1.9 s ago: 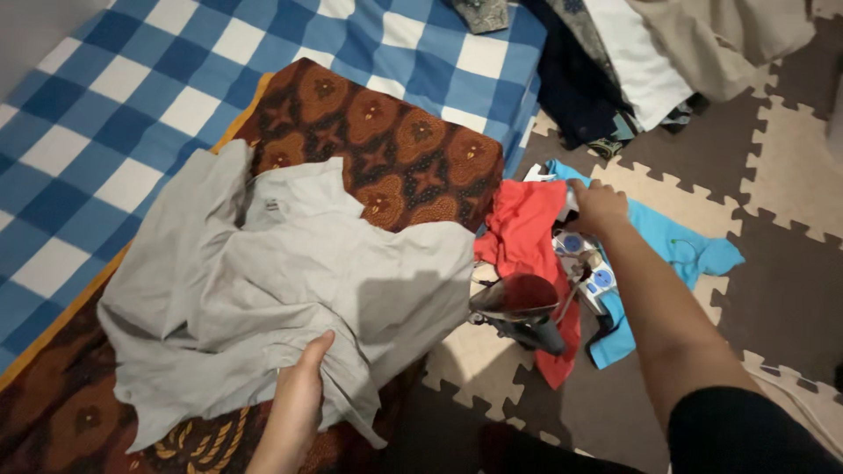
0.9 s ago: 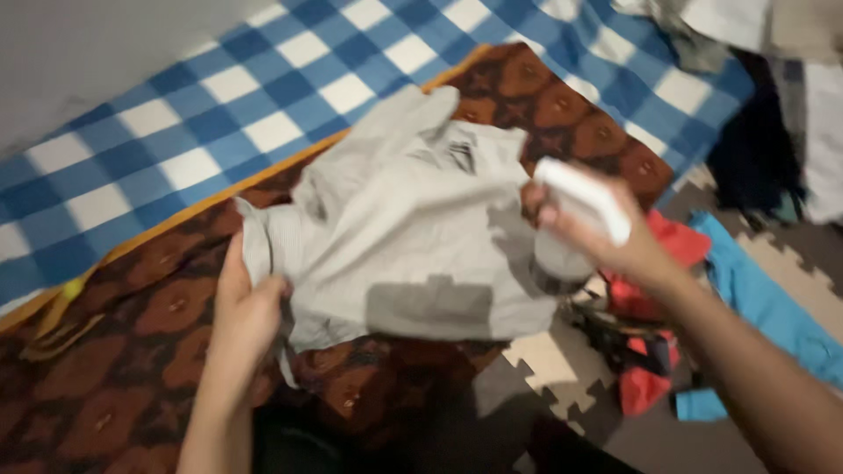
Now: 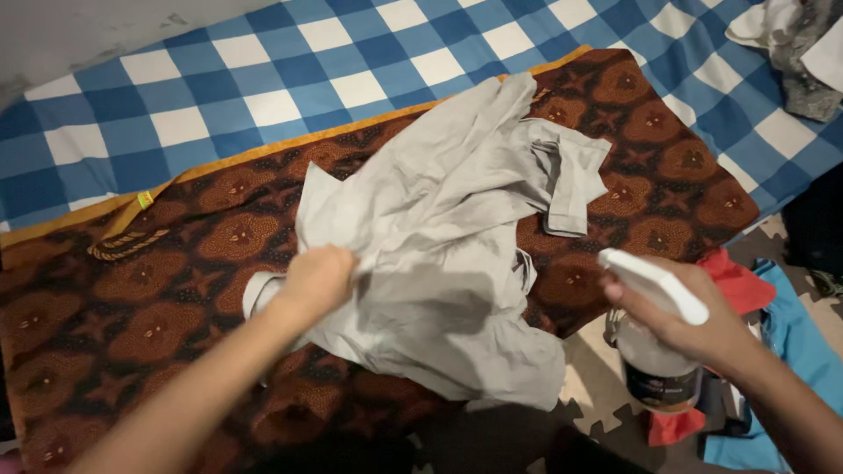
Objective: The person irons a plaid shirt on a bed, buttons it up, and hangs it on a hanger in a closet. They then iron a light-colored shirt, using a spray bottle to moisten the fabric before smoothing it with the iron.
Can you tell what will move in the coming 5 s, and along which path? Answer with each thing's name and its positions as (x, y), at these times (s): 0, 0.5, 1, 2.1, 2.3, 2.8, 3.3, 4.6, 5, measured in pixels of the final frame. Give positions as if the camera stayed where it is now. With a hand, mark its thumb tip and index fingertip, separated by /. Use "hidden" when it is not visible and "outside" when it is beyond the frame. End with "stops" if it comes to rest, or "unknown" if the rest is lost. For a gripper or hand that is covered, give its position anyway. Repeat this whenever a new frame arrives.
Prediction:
light gray shirt: (435, 250) (376, 188) (388, 241) (394, 235) (403, 235) (376, 269) (238, 240) (358, 174) (388, 179)
clear spray bottle: (659, 342) (603, 350) (633, 309) (595, 412) (583, 417) stops
left hand: (356, 270)/(351, 253) (267, 230)/(263, 227) (365, 217)/(323, 192) (362, 194)/(327, 167) (404, 222)/(398, 185) (322, 340)/(250, 296) (165, 358)/(157, 345) (545, 276)/(547, 269) (585, 310)/(581, 309)
right hand: (612, 294)/(608, 280) (557, 345)/(568, 329) (580, 265)/(571, 247) (582, 414)/(572, 358) (547, 324)/(547, 306) (431, 233)/(460, 168) (310, 78)/(306, 65) (581, 132)/(607, 104) (737, 229)/(749, 226)

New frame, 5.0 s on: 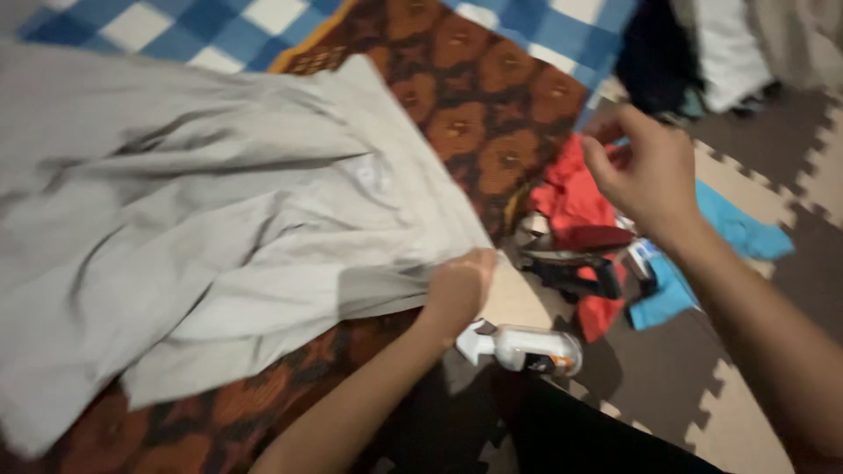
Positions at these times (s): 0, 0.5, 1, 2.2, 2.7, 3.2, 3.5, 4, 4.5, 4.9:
light gray shirt: (217, 217) (288, 182) (213, 200) (213, 205) (192, 223) (210, 215) (190, 216) (188, 230) (196, 236) (208, 227)
clothes iron: (577, 270) (576, 263) (551, 175) (430, 122) (397, 124) (383, 96) (411, 119) (455, 211) (449, 245) (475, 254)
left hand: (489, 266)/(485, 266) (491, 220)/(483, 213) (430, 250)/(366, 174) (430, 263)/(355, 181) (429, 275)/(347, 196) (430, 275)/(354, 193) (422, 271)/(361, 206) (434, 318)/(420, 315) (415, 324)/(410, 317) (398, 262)/(382, 248)
right hand: (590, 141)/(600, 134) (606, 273)/(604, 272) (550, 162)/(554, 164) (391, 89)/(421, 76) (361, 96)/(391, 78) (353, 59)/(380, 39) (379, 87)/(405, 75) (416, 178)/(440, 182) (445, 229)/(467, 222) (462, 227)/(474, 232)

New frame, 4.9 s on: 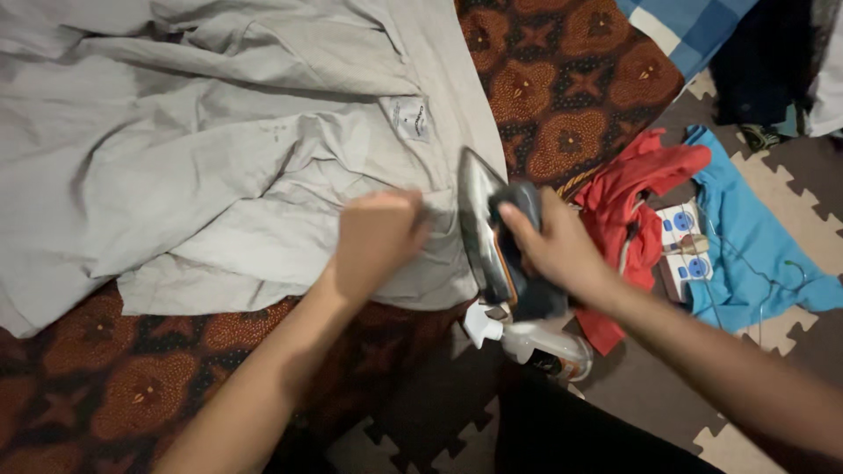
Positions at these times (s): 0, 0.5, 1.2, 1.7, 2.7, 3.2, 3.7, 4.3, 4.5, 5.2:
light gray shirt: (237, 158) (233, 138) (240, 127) (252, 126) (252, 112) (247, 102) (235, 102) (238, 96) (240, 101) (268, 108)
clothes iron: (507, 240) (477, 118) (462, 57) (454, 60) (474, 36) (509, 171) (512, 239) (493, 202) (505, 227) (588, 208)
left hand: (428, 235)/(414, 216) (431, 260)/(390, 156) (434, 258)/(388, 149) (433, 256)/(388, 148) (436, 250)/(390, 140) (436, 245)/(393, 134) (436, 241)/(391, 131) (434, 237)/(388, 132) (434, 236)/(390, 132) (427, 233)/(390, 134)
right hand: (505, 212)/(515, 220) (460, 51)/(467, 84) outside/(453, 17) outside/(448, 27) outside (492, 112)/(499, 138) (519, 221)/(508, 210) (493, 170)/(489, 172) (512, 207)/(507, 200) (631, 198)/(606, 227)

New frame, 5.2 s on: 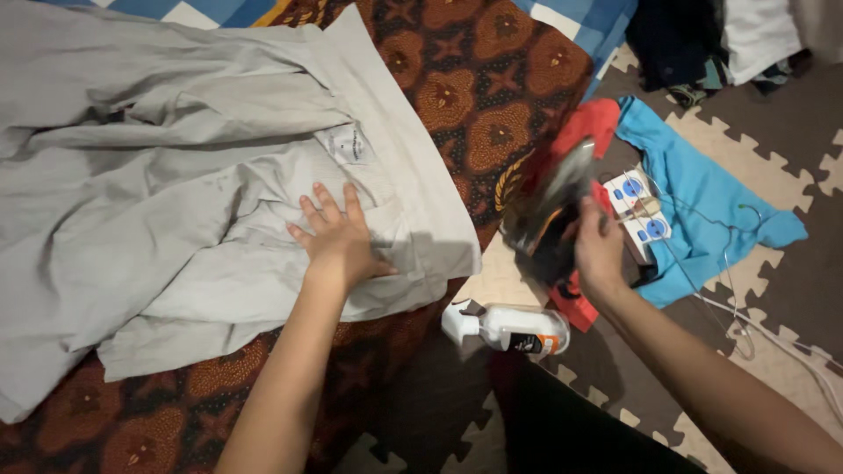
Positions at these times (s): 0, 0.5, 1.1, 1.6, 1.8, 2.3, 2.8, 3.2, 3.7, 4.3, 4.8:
light gray shirt: (211, 191) (211, 197) (218, 193) (205, 204) (191, 213) (115, 224) (27, 307) (140, 363) (148, 348) (91, 376) outside
clothes iron: (556, 211) (560, 200) (589, 178) (546, 233) (548, 234) (511, 281) stops
left hand: (396, 274)/(342, 185) (394, 276)/(341, 187) (393, 271)/(346, 188) (405, 264)/(374, 192) (466, 274)/(429, 220) (382, 230)/(380, 234) (221, 436)/(204, 354) (89, 462)/(108, 432) outside outside outside
right hand: (587, 201)/(571, 232) (606, 195)/(582, 211) (640, 178)/(621, 186) (549, 258)/(548, 249) (545, 263)/(557, 253) (472, 311)/(479, 276) (207, 309)/(157, 266) (98, 347)/(78, 336) (120, 188)/(76, 125) (275, 296)/(284, 273) outside/(11, 236)

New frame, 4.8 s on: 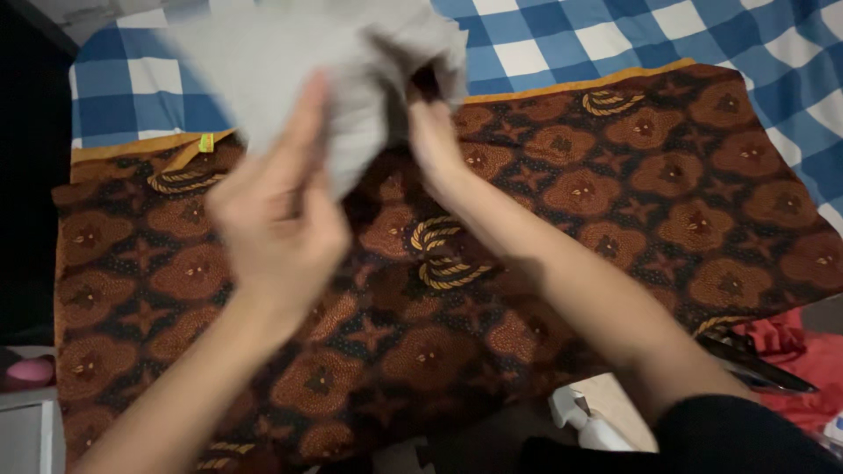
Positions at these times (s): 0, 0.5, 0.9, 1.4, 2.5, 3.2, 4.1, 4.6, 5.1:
light gray shirt: (329, 79) (437, 171) (455, 180) (509, 179) (507, 204) (511, 183) (539, 176) (552, 170) (552, 166)
left hand: (312, 169)/(327, 81) (377, 301)/(365, 228) (460, 293)/(411, 236) (456, 320)/(471, 301) (622, 159)/(620, 164) (680, 196)/(675, 182) (722, 162)/(704, 160) (749, 195)/(725, 181) (759, 185)/(767, 173)
right hand: (413, 102)/(412, 108) (593, 161)/(606, 115) (627, 169)/(680, 135) (754, 217)/(764, 194) (750, 174)/(747, 200) (814, 243)/outside (831, 248)/(831, 264) (822, 275)/(823, 291) (812, 288)/outside

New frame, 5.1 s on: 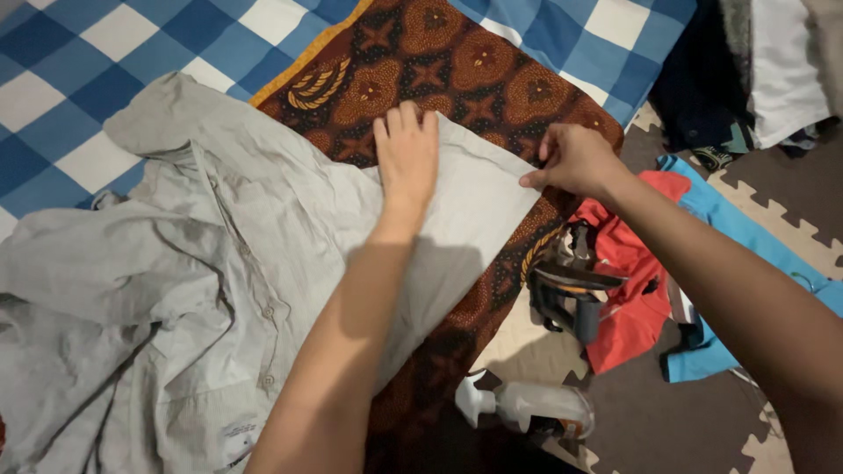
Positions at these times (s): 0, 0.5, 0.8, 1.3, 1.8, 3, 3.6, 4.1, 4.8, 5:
light gray shirt: (237, 270) (260, 281) (264, 276) (250, 287) (254, 274) (230, 306) (214, 348) (236, 346) (225, 380) (207, 393)
clothes iron: (570, 296) (570, 296) (569, 267) (585, 193) (422, 170) (429, 173) (393, 250) (377, 293) (375, 323) (270, 422)
left hand: (430, 135)/(427, 120) (514, 209)/(506, 162) (487, 251)/(486, 217) (389, 243)/(365, 212) (410, 247)/(355, 209) (343, 311)/(279, 269) (187, 309)/(187, 310) (280, 463)/(231, 449) outside/(257, 447) outside/(258, 461)
right hand: (527, 185)/(550, 161) (632, 245)/(626, 239) (566, 311)/(563, 283) (584, 176)/(592, 171) (427, 172)/(450, 148) (444, 158)/(454, 127) (445, 234)/(440, 205) (431, 268)/(429, 224) (439, 298)/(435, 249) (361, 380)/(363, 327)

